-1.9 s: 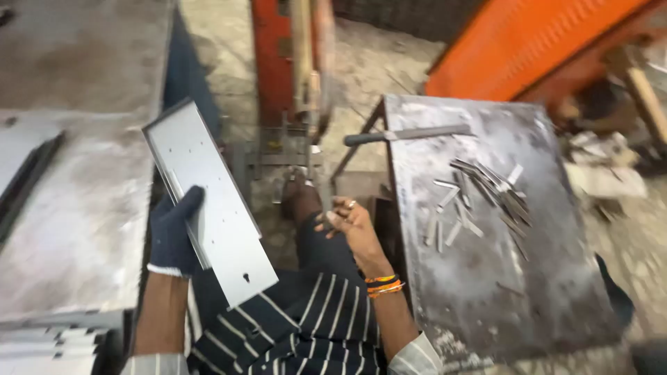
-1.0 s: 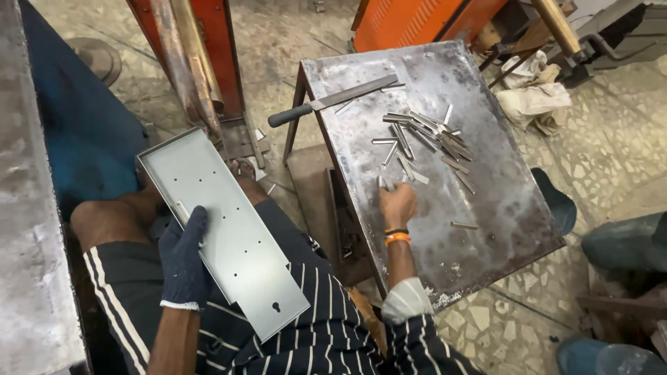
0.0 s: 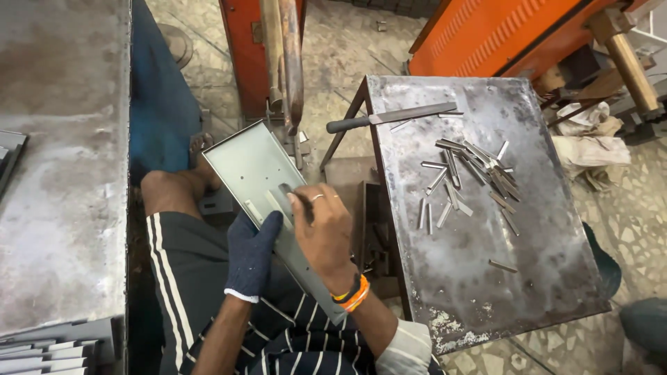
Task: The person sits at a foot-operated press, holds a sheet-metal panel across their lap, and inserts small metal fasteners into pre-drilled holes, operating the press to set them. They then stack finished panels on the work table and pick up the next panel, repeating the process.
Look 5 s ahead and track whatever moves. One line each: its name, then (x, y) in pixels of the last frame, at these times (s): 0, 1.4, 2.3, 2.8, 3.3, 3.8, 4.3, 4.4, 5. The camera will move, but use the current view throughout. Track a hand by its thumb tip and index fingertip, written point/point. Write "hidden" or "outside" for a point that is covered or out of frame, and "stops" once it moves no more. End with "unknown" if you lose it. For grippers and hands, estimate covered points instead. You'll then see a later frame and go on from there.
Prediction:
grey sheet-metal panel: (273, 214) (272, 205) (281, 183) (267, 150) (266, 150) (245, 186) (96, 303) (68, 332) (30, 362)
flat metal gauge bar: (292, 198) (314, 184) (320, 157) (308, 146) (308, 146) (292, 180) (169, 279) (157, 290) (133, 270)
small metal strip: (276, 204) (295, 156) (302, 133) (292, 110) (280, 130) (268, 151) (68, 270) (34, 301) hidden
left hand: (276, 217)/(273, 205) (272, 201)/(266, 181) (276, 167)/(274, 149) (259, 124)/(256, 110) (260, 124)/(258, 113) (234, 169)/(232, 154) (70, 297)/(64, 298) (40, 327)/(38, 339) outside
right hand: (291, 198)/(298, 192) (306, 183)/(311, 160) (310, 161)/(320, 150) (307, 158)/(308, 128) (305, 164)/(313, 162) (277, 186)/(290, 174) (180, 286)/(201, 283) (174, 291)/(186, 290) (144, 278)/(144, 271)

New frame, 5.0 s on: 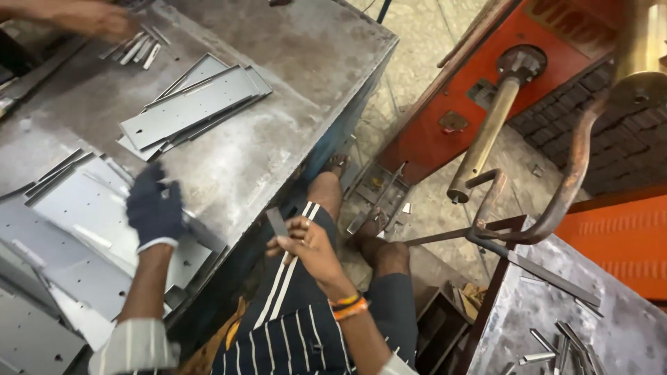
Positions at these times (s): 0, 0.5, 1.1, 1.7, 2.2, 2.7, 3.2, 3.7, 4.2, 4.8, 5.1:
grey sheet-metal panel: (190, 107) (195, 106) (223, 140) (252, 165) (284, 152) (365, 239) (406, 265) (415, 266) (408, 250) (400, 254) (396, 257)
grey sheet-metal panel: (198, 75) (198, 75) (229, 119) (256, 144) (273, 154) (298, 169) stops
flat metal gauge bar: (278, 225) (268, 220) (268, 212) (275, 216) (358, 191) (411, 234) (488, 326) (487, 317) (431, 260) (484, 291) (490, 323)
small metal strip: (542, 367) (542, 367) (542, 367) (542, 367) (542, 367) (542, 367) (515, 345) (510, 322) (501, 279) (475, 284) (471, 283)
left hand: (174, 183)/(157, 165) (214, 102)/(181, 68) (246, 143)/(213, 112) (253, 147)/(241, 145) (281, 135)/(277, 122) (372, 219)/(373, 212) (412, 235)/(410, 240) (418, 247)/(419, 243) (406, 241)/(407, 238) (401, 245)/(401, 235) (400, 243)/(397, 234)
right hand: (283, 236)/(282, 230) (270, 231)/(273, 223) (270, 224)/(271, 218) (276, 229)/(276, 222) (336, 195)/(337, 196) (401, 237)/(395, 237) (485, 319)/(487, 333) (484, 308)/(485, 317) (422, 256)/(429, 258) (476, 285)/(481, 289) (488, 325)/(496, 327)

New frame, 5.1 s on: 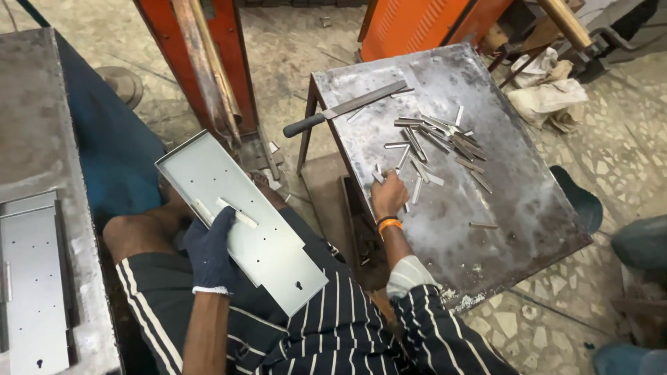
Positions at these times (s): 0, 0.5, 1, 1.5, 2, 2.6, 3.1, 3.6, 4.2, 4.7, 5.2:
grey sheet-metal panel: (242, 221) (244, 224) (224, 223) (232, 222) (226, 216) (227, 215) (234, 213) (204, 164) (203, 164) (183, 202) (96, 299)
flat metal gauge bar: (378, 176) (283, 191) (270, 193) (257, 196) (263, 192) (259, 178) (266, 180) (247, 159) (247, 156) (237, 197) (137, 272)
small metal strip: (238, 213) (231, 215) (204, 215) (226, 190) (223, 183) (212, 169) (220, 166) (180, 116) (163, 145) (148, 172) (20, 287)
left hand: (227, 211)/(224, 203) (229, 212)/(226, 205) (220, 213)/(219, 205) (220, 211)/(222, 207) (230, 217)/(218, 202) (219, 202)/(213, 187) (222, 194)/(219, 177) (191, 143)/(189, 129) (193, 145)/(188, 126) (171, 196)/(168, 179) (64, 295)/(48, 296)
right hand: (378, 178)/(384, 174) (270, 184)/(274, 182) (236, 226)/(230, 209) (255, 200)/(263, 189) (257, 200)/(257, 175) (251, 182)/(259, 182) (253, 179)/(272, 188) (248, 173)/(244, 136) (249, 174)/(259, 170) (216, 210)/(248, 201) (154, 282)/(165, 274)

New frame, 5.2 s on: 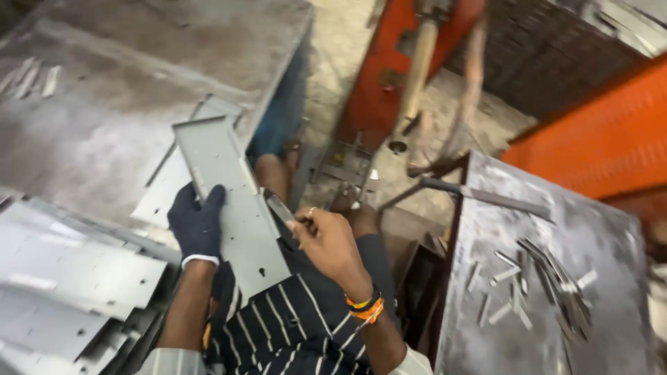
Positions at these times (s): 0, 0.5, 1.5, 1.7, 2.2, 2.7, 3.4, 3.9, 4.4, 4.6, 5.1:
grey sheet-metal panel: (231, 206) outside hidden hidden hidden hidden hidden hidden hidden hidden hidden
grey sheet-metal panel: (172, 182) (172, 182) (183, 163) (178, 137) (183, 126) (288, 187) (356, 245) (352, 233) (356, 233) (357, 233) (355, 239)
flat metal gauge bar: (281, 210) (247, 238) (271, 231) (279, 227) (296, 214) (357, 213) (456, 269) (357, 248) (362, 231) (364, 235) (386, 234)
small metal strip: (473, 276) (473, 276) (473, 276) (473, 276) (473, 276) (473, 276) (453, 262) (362, 228) (373, 228) (372, 227) (392, 219)
left hand: (220, 189)/(208, 182) (54, 261)/(27, 261) (205, 182)/(161, 146) (203, 163)/(150, 124) (205, 162)/(137, 115) (276, 171)/(277, 162) (348, 225)/(349, 219) (341, 230)/(341, 225) (348, 231)/(349, 227) (347, 231)/(348, 225) (347, 228)/(349, 220)
right hand: (289, 226)/(294, 225) (256, 246)/(255, 245) (279, 240)/(277, 238) (286, 235)/(282, 233) (299, 228)/(297, 226) (351, 227)/(355, 218) (447, 266)/(455, 271) (355, 245)/(361, 239) (362, 236)/(365, 229) (364, 243)/(365, 226) (382, 232)/(389, 224)

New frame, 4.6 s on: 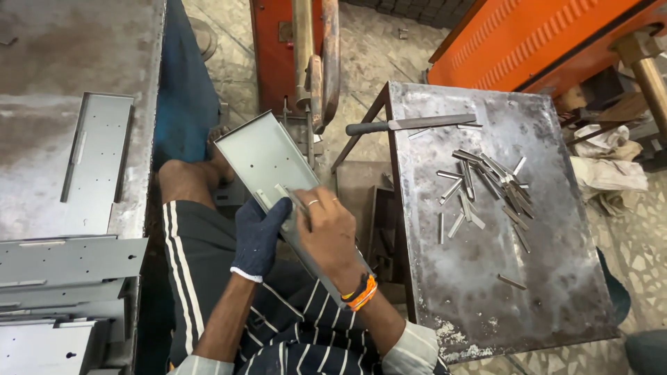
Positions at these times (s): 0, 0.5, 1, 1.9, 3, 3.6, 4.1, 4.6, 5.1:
grey sheet-metal panel: (290, 203) (287, 210) (295, 202) (306, 181) (291, 159) (203, 208) outside outside outside
grey sheet-metal panel: (68, 260) (68, 260) (68, 260) (68, 260) (68, 260) (68, 260) (68, 260) (68, 260) (44, 272)
flat metal gauge bar: (297, 202) (320, 193) (336, 187) (337, 158) (328, 165) (234, 222) (168, 262) (158, 274) (154, 266)
small metal strip: (283, 194) (307, 177) (322, 161) (329, 141) hidden (236, 165) (22, 286) outside outside
left hand: (285, 204)/(286, 197) (279, 201)/(281, 192) (290, 199)/(280, 167) (293, 166)/(286, 141) (279, 146)/(273, 122) (208, 194)/(191, 175) (1, 323)/outside (10, 337)/outside (81, 280)/(69, 289)
right hand: (300, 211)/(295, 193) (315, 192)/(321, 182) (326, 181)/(332, 162) (329, 161)/(334, 149) (326, 184)/(328, 148) (250, 186)/(268, 194) (180, 266)/(192, 271) (169, 279)/(182, 282) (163, 270)/(179, 275)

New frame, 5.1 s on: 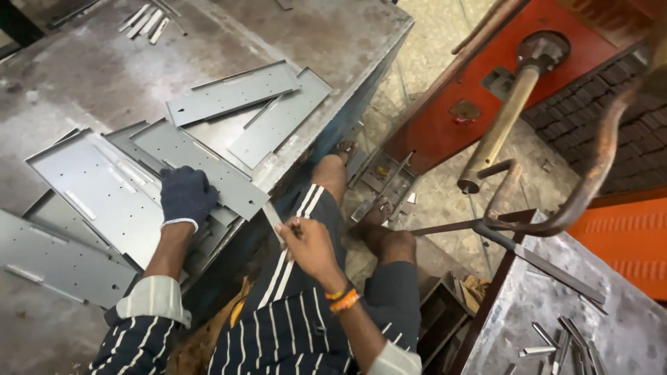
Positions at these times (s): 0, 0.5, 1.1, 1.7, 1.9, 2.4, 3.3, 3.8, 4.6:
grey sheet-metal panel: (102, 196) (102, 196) (102, 196) (102, 196) (102, 196) (102, 196) (68, 189) (60, 205) (60, 205)
grey sheet-metal panel: (198, 165) (182, 166) (179, 163) (170, 163) (155, 164) (109, 157) (146, 158) (128, 159) (129, 146)
grey sheet-metal panel: (146, 156) (146, 156) (146, 156) (146, 156) (147, 174) (102, 165) (112, 159) (99, 156) (95, 159)
grey sheet-metal panel: (57, 260) (57, 260) (75, 207) (62, 230) (57, 233) (12, 225) outside stops
flat metal gauge bar: (274, 219) (217, 192) (212, 184) (202, 182) (189, 188) (134, 192) (188, 174) (175, 187) (211, 151)
left hand: (214, 188)/(203, 188) (188, 188)/(180, 169) (105, 244)/(52, 260) (110, 246)/(42, 248) (98, 245)/(30, 251) (51, 231)/(10, 228) (132, 182)/(96, 162) (138, 180)/(134, 162) (185, 157)/(176, 134)
right hand: (279, 227)/(282, 238) (219, 199)/(230, 200) (218, 189)/(225, 188) (207, 189)/(215, 189) (194, 197)/(203, 198) (139, 202)/(149, 200) (190, 187)/(186, 162) (182, 197)/(179, 165) (215, 160)/(221, 161)

